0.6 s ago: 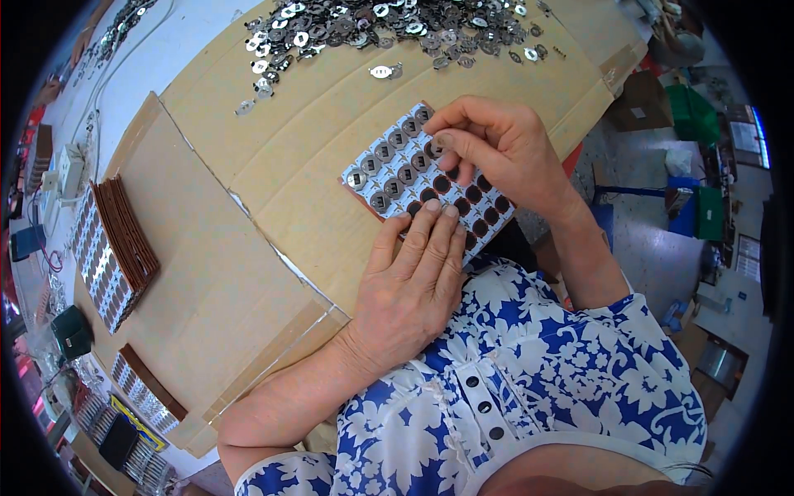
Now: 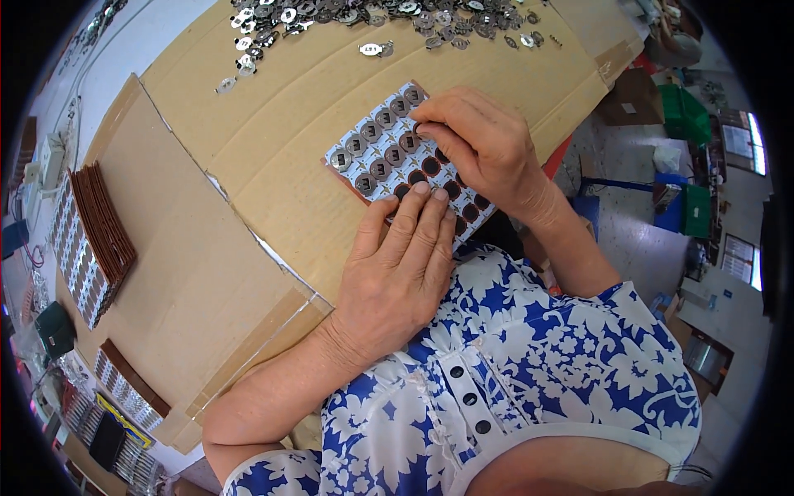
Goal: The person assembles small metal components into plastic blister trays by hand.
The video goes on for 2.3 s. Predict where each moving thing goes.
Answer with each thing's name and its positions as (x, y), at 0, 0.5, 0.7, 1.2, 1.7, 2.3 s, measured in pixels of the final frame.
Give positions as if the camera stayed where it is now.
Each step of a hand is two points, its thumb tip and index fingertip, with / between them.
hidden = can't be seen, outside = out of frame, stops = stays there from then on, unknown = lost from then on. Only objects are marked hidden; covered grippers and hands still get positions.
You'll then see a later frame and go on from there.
small oval metal plate: (370, 50) (370, 50) (370, 50) (370, 50) (390, 38) (432, 115)
right hand: (423, 128)/(422, 120) (433, 134)/(430, 121) (434, 129)/(425, 117) (401, 39)/(399, 36) (414, 37)/(407, 30) (457, 114)/(440, 110)

